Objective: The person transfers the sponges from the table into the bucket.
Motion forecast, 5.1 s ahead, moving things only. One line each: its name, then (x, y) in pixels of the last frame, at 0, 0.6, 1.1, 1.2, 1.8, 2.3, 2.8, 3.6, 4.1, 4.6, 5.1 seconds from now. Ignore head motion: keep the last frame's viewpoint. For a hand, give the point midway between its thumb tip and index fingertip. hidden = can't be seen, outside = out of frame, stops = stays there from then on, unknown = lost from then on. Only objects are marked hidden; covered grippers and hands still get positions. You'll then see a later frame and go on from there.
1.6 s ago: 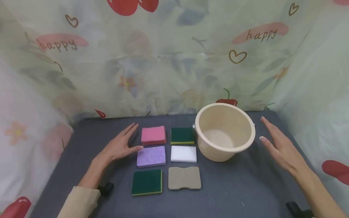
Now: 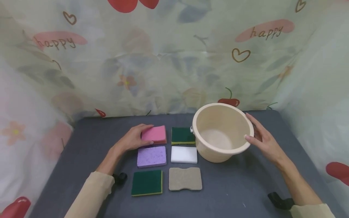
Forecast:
pink sponge: (154, 134) (153, 129) (161, 120) (164, 118) (182, 114) (197, 115) (214, 120) (226, 128) (225, 135) (225, 137) (214, 139)
left hand: (154, 133) (154, 127) (160, 119) (162, 118) (182, 112) (195, 113) (212, 117) (225, 127) (224, 134) (222, 137) (227, 135)

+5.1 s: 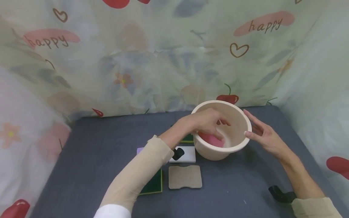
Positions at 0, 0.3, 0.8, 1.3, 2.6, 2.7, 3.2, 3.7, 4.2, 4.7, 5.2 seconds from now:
purple sponge: (140, 150) (140, 150) (140, 150) (140, 150) (140, 150) (140, 150) (140, 150) (152, 155) (150, 153) (149, 149) (152, 140)
left hand: (226, 132) (227, 127) (217, 119) (196, 117) (153, 141) (152, 144) (150, 151) (154, 153) (152, 150) (151, 146) (155, 138)

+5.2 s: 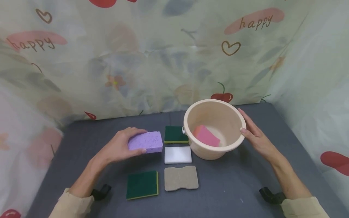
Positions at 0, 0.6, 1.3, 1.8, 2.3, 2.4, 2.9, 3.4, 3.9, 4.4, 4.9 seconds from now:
purple sponge: (146, 142) (153, 132) (165, 122) (182, 114) (198, 114) (202, 114) (214, 120) (220, 124) (220, 126) (214, 132) (211, 131)
left hand: (148, 140) (155, 131) (167, 122) (182, 114) (197, 113) (200, 114) (212, 120) (217, 123) (217, 126) (214, 127) (213, 122)

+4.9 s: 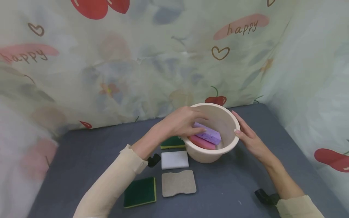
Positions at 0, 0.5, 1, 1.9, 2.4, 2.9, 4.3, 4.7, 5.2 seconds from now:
green and yellow sponge: (140, 192) (140, 192) (140, 192) (140, 192) (140, 192) (140, 192) (138, 190) (139, 185) (140, 182)
left hand: (207, 125) (191, 126) (168, 137) (151, 164) (147, 177) (143, 187) (143, 187) (142, 182) (143, 178)

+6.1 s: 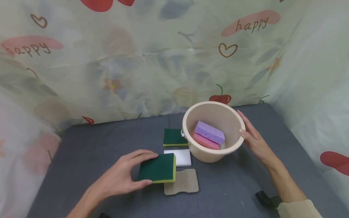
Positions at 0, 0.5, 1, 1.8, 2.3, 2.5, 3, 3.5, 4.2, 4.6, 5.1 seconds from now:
green and yellow sponge: (157, 168) (166, 163) (174, 150) (189, 138) (200, 133) (205, 131) (212, 131) (212, 133) (210, 137) stops
left hand: (157, 166) (164, 160) (173, 147) (188, 135) (198, 129) (202, 127) (209, 128) (210, 132) (210, 133) (206, 124) (190, 118)

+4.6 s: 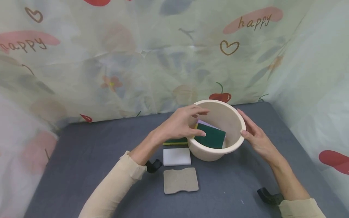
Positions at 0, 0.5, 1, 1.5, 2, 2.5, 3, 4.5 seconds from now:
green and yellow sponge: (176, 141) (176, 141) (176, 141) (176, 141) (176, 141) (179, 136) (179, 135) (171, 110)
left hand: (206, 123) (190, 117) (180, 120) (174, 123) (175, 132) (177, 136) (177, 134) (167, 109)

